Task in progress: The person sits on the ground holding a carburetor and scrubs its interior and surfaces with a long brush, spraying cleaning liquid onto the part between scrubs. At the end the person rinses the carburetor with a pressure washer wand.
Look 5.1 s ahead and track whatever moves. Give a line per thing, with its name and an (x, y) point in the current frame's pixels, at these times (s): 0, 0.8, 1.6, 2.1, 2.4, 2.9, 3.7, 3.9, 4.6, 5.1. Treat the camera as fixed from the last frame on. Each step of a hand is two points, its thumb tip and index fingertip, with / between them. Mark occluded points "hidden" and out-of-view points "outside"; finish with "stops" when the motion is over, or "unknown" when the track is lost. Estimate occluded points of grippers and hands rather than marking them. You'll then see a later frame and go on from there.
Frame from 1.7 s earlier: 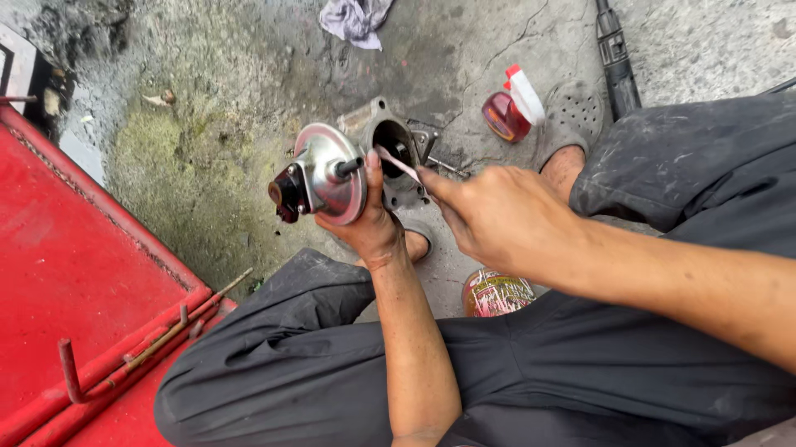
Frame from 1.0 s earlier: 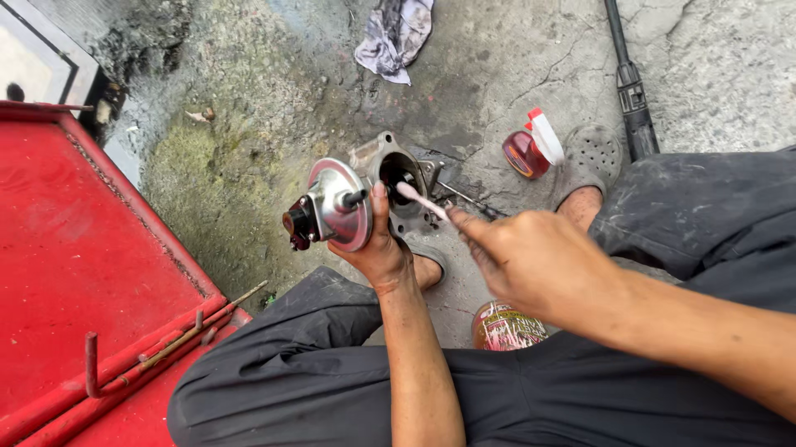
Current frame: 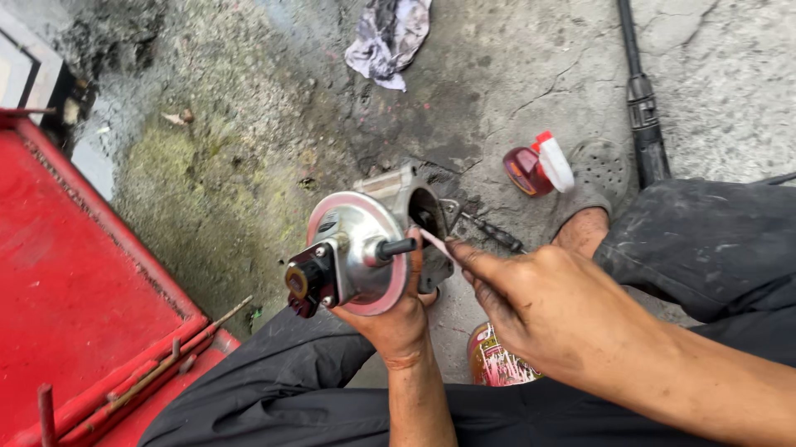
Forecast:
silver metal carburetor: (377, 245) (337, 246) (376, 232) (378, 232) (368, 238) (372, 234) (372, 226) (374, 226) stops
pink toothbrush: (443, 247) (453, 249) (457, 250) (471, 243) (452, 234) (446, 236) (458, 247) (458, 254) (455, 247) (448, 243)
left hand: (419, 247)/(335, 246) (362, 243)/(318, 224) (345, 237)/(383, 191) (365, 247)/(374, 192) (364, 252)/(363, 191) (366, 241)/(366, 182) (361, 226)/(367, 177) (363, 230)/(365, 182) (364, 225)/(357, 183) (369, 218)/(368, 176)
right hand: (478, 296)/(446, 245) (510, 309)/(476, 262) (507, 255)/(519, 251) (530, 269)/(499, 219) (521, 282)/(475, 233) (509, 284)/(458, 236) (527, 275)/(475, 255) (508, 284)/(457, 256) (535, 285)/(488, 253) (516, 278)/(470, 251)

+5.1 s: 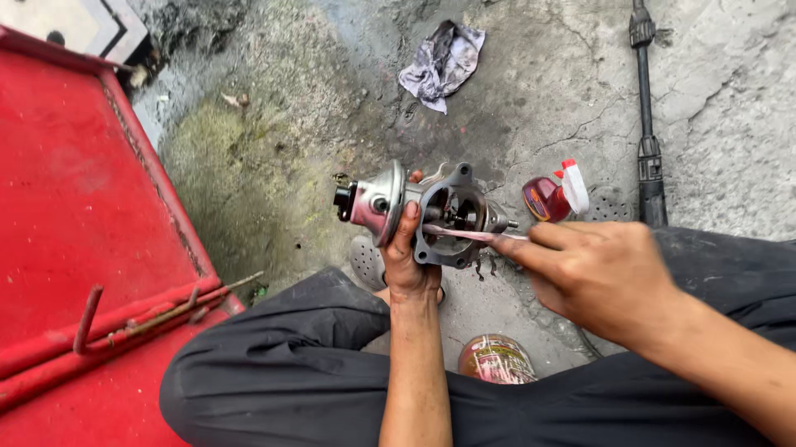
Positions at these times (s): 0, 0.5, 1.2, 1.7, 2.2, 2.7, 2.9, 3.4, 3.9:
silver metal carburetor: (419, 211) (458, 210) (463, 210) (458, 215) (456, 215) (449, 216) (443, 215) (439, 211) (238, 231)
pink toothbrush: (483, 236) (502, 214) (511, 210) (511, 199) (504, 206) (495, 216) (494, 223) (499, 204) (484, 192)
left hand: (416, 205)/(417, 173) (464, 201)/(449, 173) (479, 210)/(454, 192) (471, 214)/(451, 194) (470, 212)/(449, 197) (463, 218)/(441, 180) (458, 215)/(437, 177) (455, 216)/(432, 179) (256, 219)/(195, 197)
right hand: (536, 275)/(502, 245) (545, 206)/(522, 196) (544, 208)/(533, 196) (528, 198)/(518, 190) (522, 200)/(513, 194) (529, 209)/(523, 202) (525, 209)/(519, 200) (532, 199)/(518, 193) (521, 196)/(502, 165)

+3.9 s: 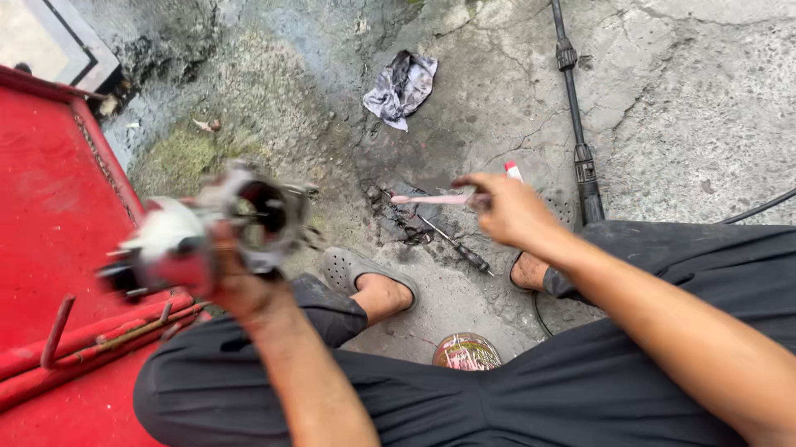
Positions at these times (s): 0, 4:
silver metal carburetor: (211, 238) (192, 310)
left hand: (229, 226)/(170, 209) (208, 281)/(172, 296)

